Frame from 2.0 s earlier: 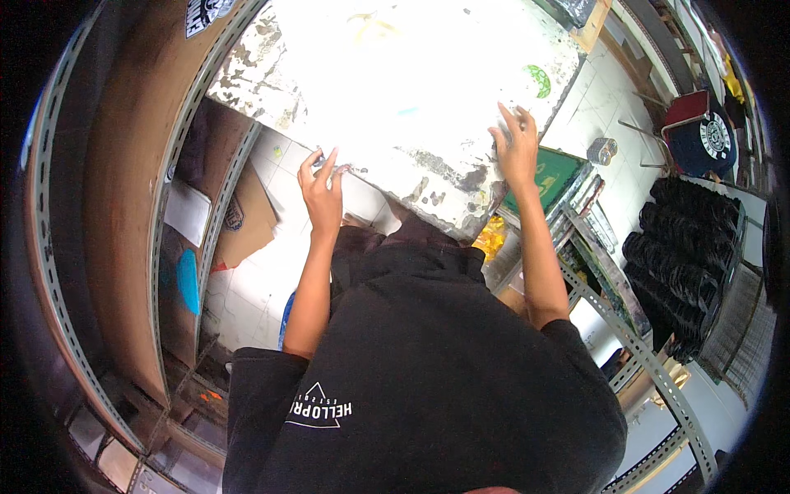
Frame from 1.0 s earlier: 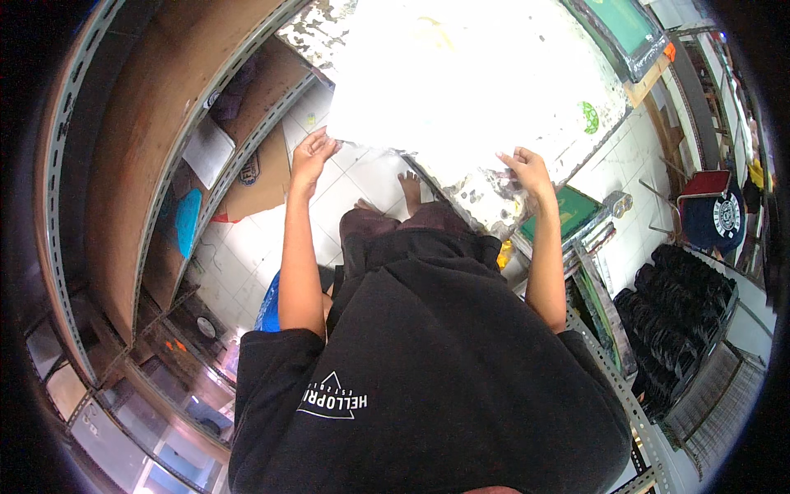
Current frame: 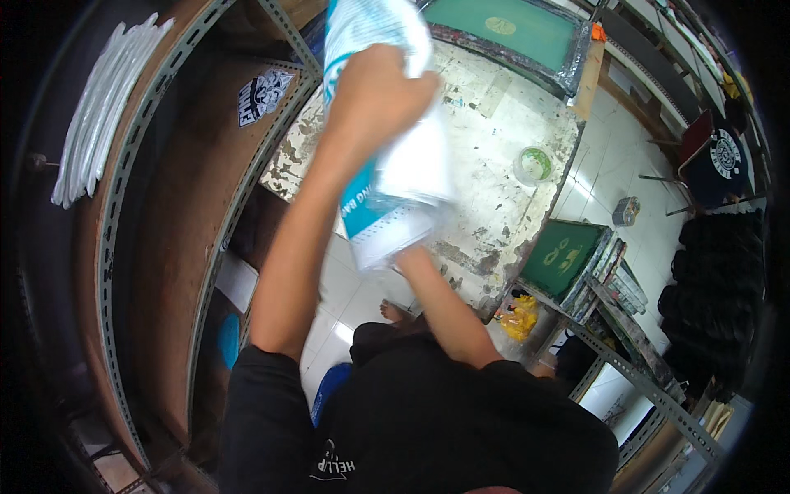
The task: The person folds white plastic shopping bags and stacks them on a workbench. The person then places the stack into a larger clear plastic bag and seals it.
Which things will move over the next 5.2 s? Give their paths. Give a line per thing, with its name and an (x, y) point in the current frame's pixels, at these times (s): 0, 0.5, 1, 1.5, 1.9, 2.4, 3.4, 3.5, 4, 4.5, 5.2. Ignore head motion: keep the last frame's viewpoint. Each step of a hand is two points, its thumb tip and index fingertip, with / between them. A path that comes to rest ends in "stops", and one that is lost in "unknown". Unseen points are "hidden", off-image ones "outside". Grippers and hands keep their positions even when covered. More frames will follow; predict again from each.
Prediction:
wrapped pack of white shopping bags: (389, 136) (407, 154) (418, 161) (420, 157) (412, 158) (415, 165) (400, 160) stops
clear tape roll with green core: (532, 165) (532, 165) (532, 165) (532, 165) (532, 165) (532, 165) (532, 165) (532, 165) (487, 208) (411, 231) (173, 346)
left hand: (433, 83)/(403, 88) (494, 180)/(484, 171) (414, 231)/(411, 223) (410, 221)/(409, 218) (428, 232)/(428, 214) (381, 266)/(361, 249) (311, 272)/(306, 261) (317, 268)/(315, 257) (469, 193)/(479, 171) (349, 219)/(352, 214) (113, 408)/(100, 389)
right hand: (357, 193)/(343, 198) (361, 236)/(331, 240) (422, 301)/(421, 296) (428, 245)/(439, 229) (443, 237)/(443, 216) (476, 245)/(476, 232) (537, 218)/(539, 204) (544, 189)/(549, 176) (506, 222)/(500, 212) (410, 245)/(410, 234) (139, 373)/(126, 364)

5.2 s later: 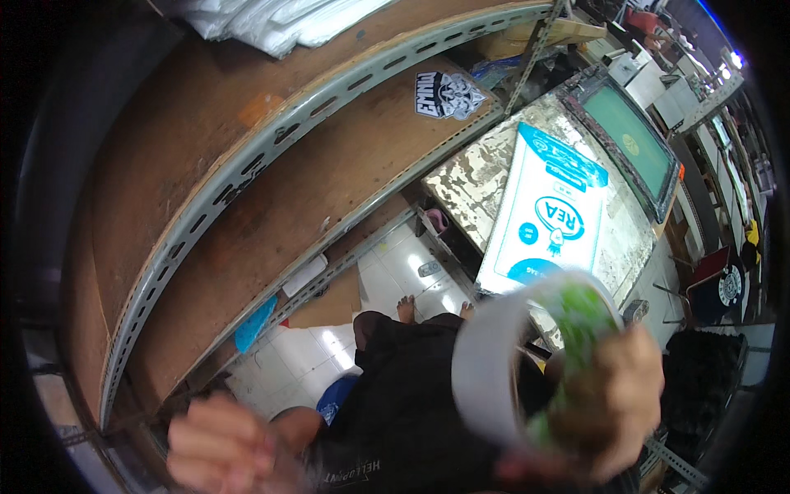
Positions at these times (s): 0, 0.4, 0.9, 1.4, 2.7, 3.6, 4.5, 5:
wrapped pack of white shopping bags: (555, 220) (555, 220) (555, 220) (555, 220) (555, 220) (551, 223) (554, 248) (540, 221)
clear tape roll with green core: (537, 361) (505, 355) (559, 274) (530, 277) (623, 264) (617, 310) stops
strip of clear tape: hidden hidden hidden hidden (435, 468) (233, 257) (485, 292) hidden
left hand: (289, 481)/(250, 445) (281, 482)/(238, 489) (254, 164)/(216, 159) (396, 200)/(305, 106) (343, 491)/(310, 472) (193, 244)/(189, 247) (478, 285)/(474, 280) (459, 278)/(453, 270)
right hand: (506, 408)/(529, 398) (443, 485)/(451, 465) (556, 261)/(556, 255) (539, 263)/(540, 246) (634, 245)/(634, 257) (587, 283)/(605, 279) (513, 298)/(501, 295) (472, 300)/(464, 302)

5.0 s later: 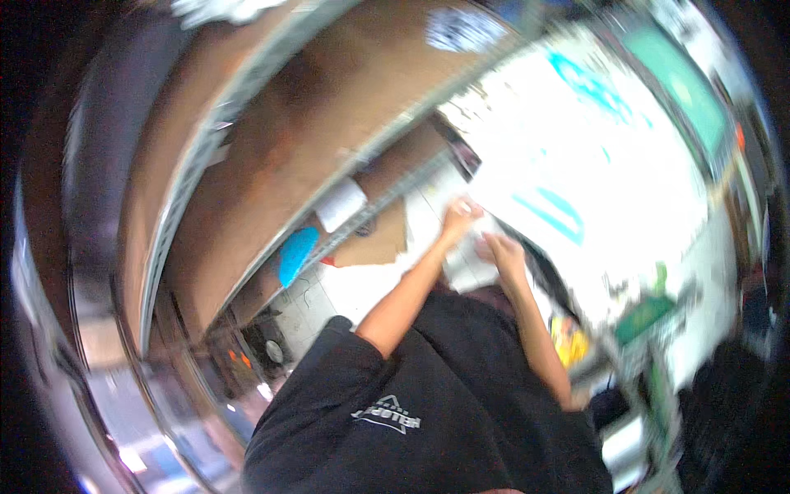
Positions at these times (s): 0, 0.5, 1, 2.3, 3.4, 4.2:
wrapped pack of white shopping bags: (568, 154) (557, 160) (554, 196) (554, 196) (554, 196) (557, 203)
strip of clear tape: (216, 153) (216, 153) (216, 153) (485, 221) (496, 224) hidden
left hand: (481, 213)/(476, 205) (471, 219)/(487, 201) (416, 216)/(421, 209) (491, 246)/(494, 242) (493, 233)/(487, 222) (485, 197)/(489, 203)
right hand: (486, 234)/(480, 236) (515, 192)/(515, 184) (235, 106)/(227, 95) (505, 222)/(513, 222) (504, 238)/(503, 233) (496, 242)/(496, 239)

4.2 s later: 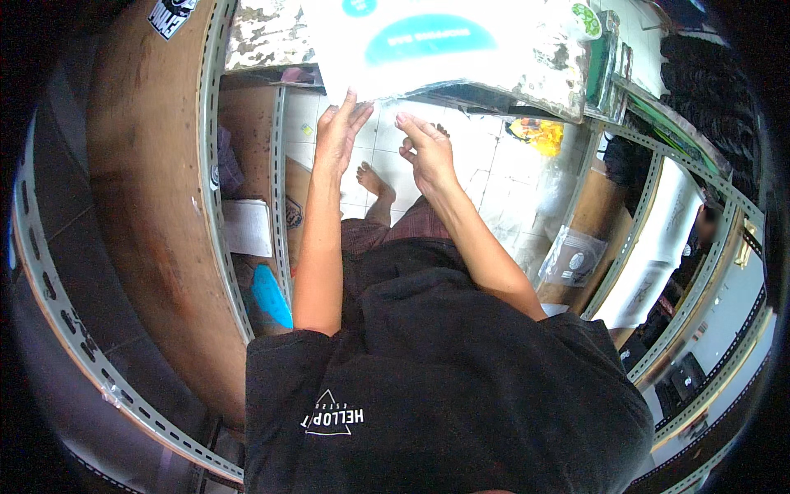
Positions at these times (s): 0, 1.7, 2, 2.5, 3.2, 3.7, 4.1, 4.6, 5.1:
wrapped pack of white shopping bags: (426, 25) (423, 39) (417, 16) outside outside outside outside outside (402, 52)
strip of clear tape: (126, 350) (126, 350) (126, 350) (126, 350) (306, 251) (490, 172) (494, 118) (470, 90) (468, 91)
left hand: (346, 92)/(356, 94) (350, 111)/(347, 110) (352, 106)/(350, 104) (308, 108)/(309, 106) (276, 196)/(279, 184) (412, 133)/(469, 117) (481, 143)/(484, 137) (463, 118)/(470, 109) (461, 115)/(467, 108)
right hand: (400, 121)/(397, 117) (387, 102)/(378, 96) (388, 89)/(383, 90) (199, 141)/(194, 121) (124, 433)/(120, 422) (490, 205)/(496, 198) (498, 106)/(502, 102) (462, 74)/(466, 65) (456, 75)/(464, 41)

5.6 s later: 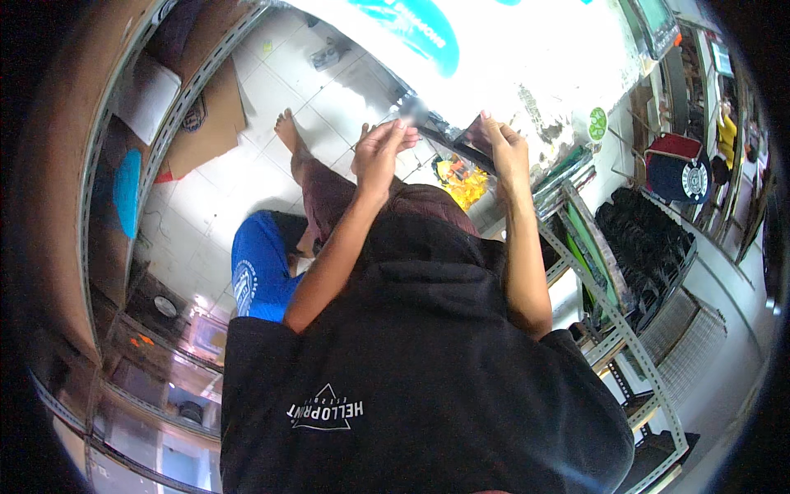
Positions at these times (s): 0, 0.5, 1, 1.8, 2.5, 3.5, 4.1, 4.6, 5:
wrapped pack of white shopping bags: (463, 25) (466, 21) (463, 18) (464, 17) outside hidden hidden outside outside
left hand: (400, 121)/(409, 120) (376, 117)/(389, 119) (392, 103)/(401, 99) (397, 87)/(408, 92) (402, 78)/(392, 86) unknown
right hand: (483, 115)/(476, 125) (441, 100)/(432, 92) (445, 103)/(434, 96) (436, 100)/(423, 94) (513, 65)/(520, 73) unknown

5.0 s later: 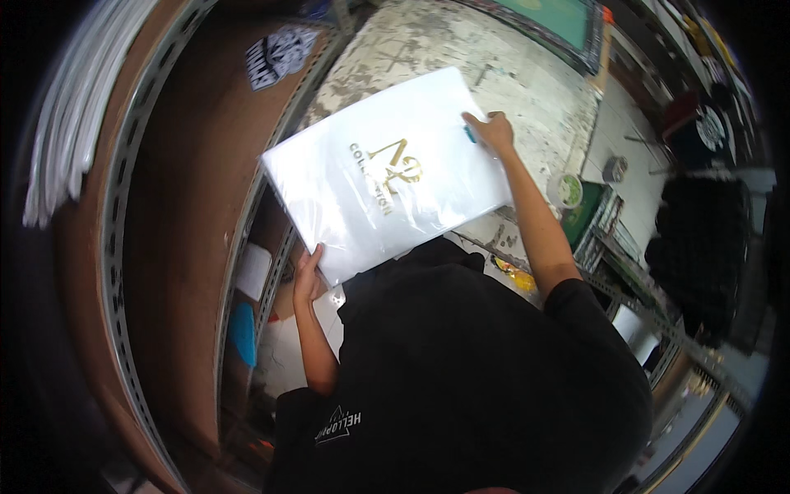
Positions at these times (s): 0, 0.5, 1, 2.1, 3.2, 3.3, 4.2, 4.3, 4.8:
wrapped pack of white shopping bags: (389, 173) (390, 176) (391, 177) (318, 64) (79, 79) (60, 97) hidden hidden hidden
left hand: (316, 245)/(321, 238) (325, 279)/(329, 261) (320, 270)/(323, 257) (56, 130)/(76, 108) unknown
right hand: (465, 116)/(492, 120) (455, 109)/(454, 111) (446, 112)/(447, 112) (579, 79)/(554, 49) unknown

